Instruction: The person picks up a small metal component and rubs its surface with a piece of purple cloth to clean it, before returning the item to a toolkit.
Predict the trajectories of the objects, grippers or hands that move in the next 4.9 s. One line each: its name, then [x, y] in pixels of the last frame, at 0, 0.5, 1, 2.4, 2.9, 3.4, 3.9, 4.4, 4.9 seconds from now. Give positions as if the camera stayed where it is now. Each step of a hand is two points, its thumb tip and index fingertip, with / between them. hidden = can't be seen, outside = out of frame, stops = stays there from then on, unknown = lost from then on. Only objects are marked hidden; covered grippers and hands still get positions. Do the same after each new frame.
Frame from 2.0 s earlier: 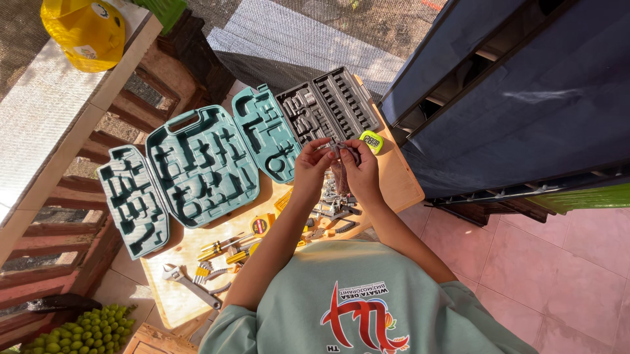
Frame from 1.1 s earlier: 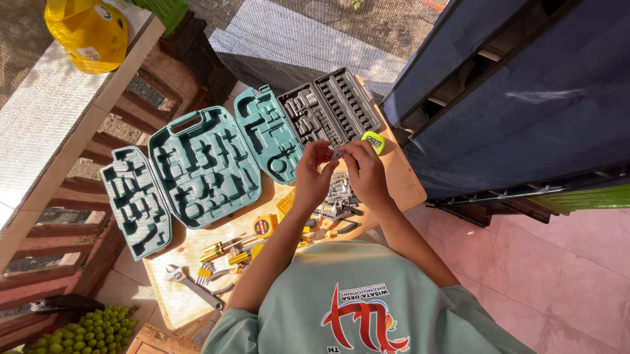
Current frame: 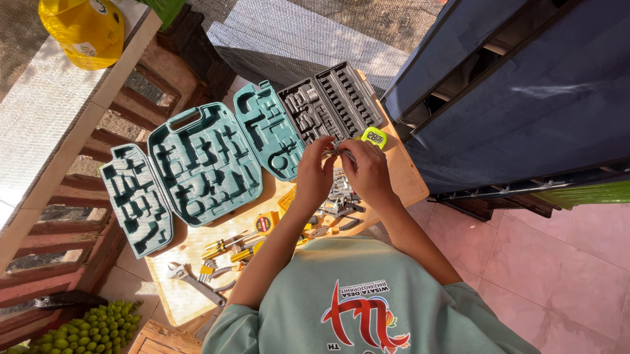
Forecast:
small silver metal socket: [336, 145] [325, 148] [325, 148] [328, 133] [327, 129] [328, 130] [323, 131] [324, 128] [333, 129]
purple cloth: [348, 157] [348, 174] [340, 160] [340, 159] [340, 160] [340, 162] [336, 160] [343, 157] [350, 152]
left hand: [333, 157]/[332, 138] [322, 147]/[324, 138] [322, 150]/[322, 142] [329, 136]/[327, 129] [326, 134]/[322, 126] [322, 134]/[323, 127] [317, 135]/[318, 128] [319, 131]/[318, 122] [329, 136]/[327, 126]
right hand: [342, 155]/[342, 147] [340, 154]/[342, 150] [332, 158]/[337, 145] [335, 141]/[338, 137] [335, 136]/[334, 134] [334, 139]/[334, 136] [329, 140]/[331, 135] [338, 135]/[339, 131] [341, 129]/[339, 124]

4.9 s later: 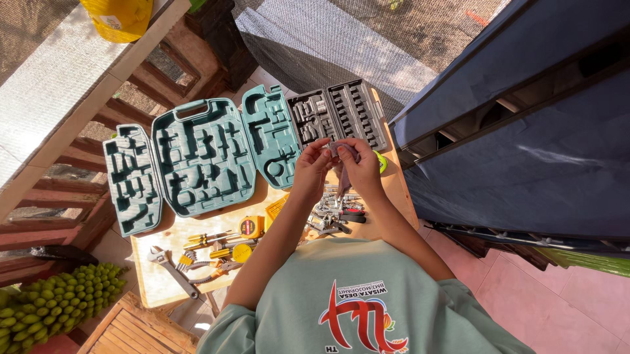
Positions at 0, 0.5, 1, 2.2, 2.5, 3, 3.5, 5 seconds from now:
right hand: [340, 149]/[339, 143] [345, 146]/[344, 143] [349, 145]/[345, 143] [348, 146]/[345, 143] [347, 148]/[345, 143] [345, 154]/[343, 148] [346, 152]/[341, 149] [334, 159]/[343, 155]

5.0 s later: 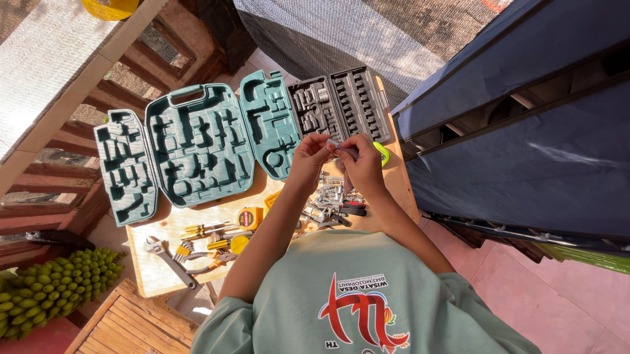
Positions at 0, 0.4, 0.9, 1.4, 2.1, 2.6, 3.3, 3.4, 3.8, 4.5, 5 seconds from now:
purple cloth: [346, 169] [343, 167] [339, 179] [339, 174] [346, 173] [341, 178] [349, 176] stops
left hand: [330, 146]/[328, 138] [325, 141]/[323, 132] [327, 142]/[328, 138] [325, 142]/[326, 137] [316, 142]/[316, 134] [334, 148]/[333, 137] [334, 144]/[336, 135] [336, 145]/[339, 137] [343, 152]/[343, 140] [341, 151]/[344, 140] [337, 148]/[340, 135]
right hand: [338, 151]/[347, 148] [336, 152]/[343, 146] [337, 150]/[340, 141] [334, 151]/[338, 142] [348, 145]/[349, 141] [339, 149]/[339, 144] [349, 144]/[348, 139] [346, 143]/[346, 139] [353, 138]/[352, 135] stops

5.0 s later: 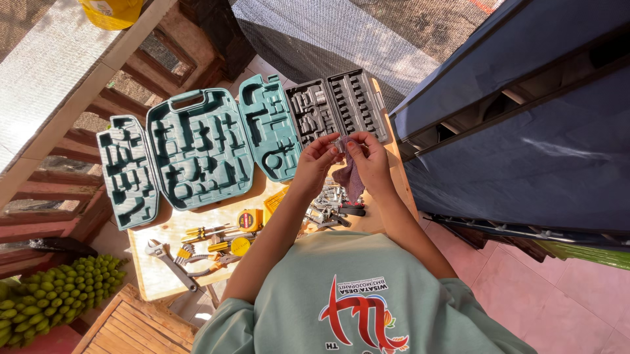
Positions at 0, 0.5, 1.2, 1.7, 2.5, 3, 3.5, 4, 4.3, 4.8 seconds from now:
small silver metal socket: [339, 144] [335, 144] [339, 150] [337, 150] [330, 143] [334, 149] [330, 149] [335, 149] [333, 150] [323, 151]
purple cloth: [349, 178] [359, 171] hidden hidden [350, 175] [344, 157] [340, 162] [339, 179] [339, 171] [332, 179]
left hand: [335, 150]/[338, 136] [335, 151]/[336, 139] [334, 154]/[337, 141] [336, 154]/[338, 141] [325, 145]/[326, 139] [327, 144]/[325, 142] [327, 144]/[327, 141] [331, 148]/[330, 143] [327, 146]/[329, 143] [319, 152]/[322, 145]
right hand: [350, 144]/[348, 140] [349, 150]/[346, 146] [347, 152]/[347, 146] [346, 150]/[347, 147] [340, 152]/[345, 145] [340, 152]/[341, 147] [336, 156]/[342, 146] [335, 156]/[339, 148] [335, 157]/[339, 147] [326, 158]/[330, 146]

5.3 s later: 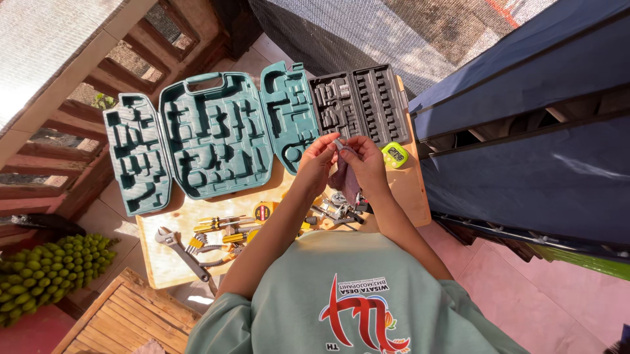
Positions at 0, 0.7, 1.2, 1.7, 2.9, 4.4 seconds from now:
small silver metal socket: [338, 144] [331, 143] [324, 141] [333, 144] [328, 139] [333, 138]
purple cloth: [345, 176] [343, 156] [344, 170] [347, 172] [335, 173] [341, 175]
left hand: [333, 145]/[337, 137] [326, 144]/[330, 138] [320, 142]/[322, 135] [326, 145]/[329, 138] [325, 146]/[324, 135] [326, 152]/[328, 134]
right hand: [343, 152]/[346, 143] [337, 155]/[340, 146] [345, 147]/[346, 141] [348, 143]/[348, 139] [335, 143]/[333, 138] [339, 144]/[339, 139]

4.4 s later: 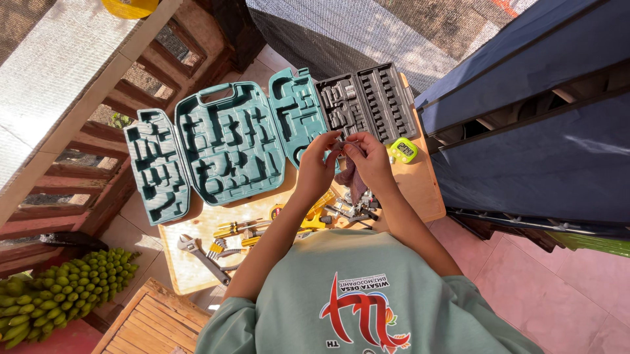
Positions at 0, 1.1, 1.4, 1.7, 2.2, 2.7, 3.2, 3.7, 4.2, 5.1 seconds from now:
small silver metal socket: [341, 141] [331, 145] [329, 147] [328, 147] [330, 148] [330, 146] [330, 148] [329, 147] [336, 149] [336, 151]
purple cloth: [350, 177] [345, 159] [336, 175] [334, 158] [339, 181] [338, 179] [336, 179] [338, 180] [345, 176] [347, 175]
left hand: [334, 155]/[336, 137] [331, 146]/[329, 140] [331, 147]/[328, 141] [324, 144]/[319, 141] [331, 148]/[329, 142] [328, 150]/[327, 141] [328, 150]/[328, 141] [328, 149]/[329, 140] [334, 152]/[336, 142] [330, 151]/[334, 144]
right hand: [347, 147]/[347, 141] [341, 155]/[344, 148] [337, 152]/[343, 150] [324, 165]/[335, 147] [339, 155]/[339, 151] [337, 156]/[341, 152] [336, 157]/[340, 154] [337, 159]/[340, 154] [342, 155]/[344, 148] [350, 152]/[348, 147]

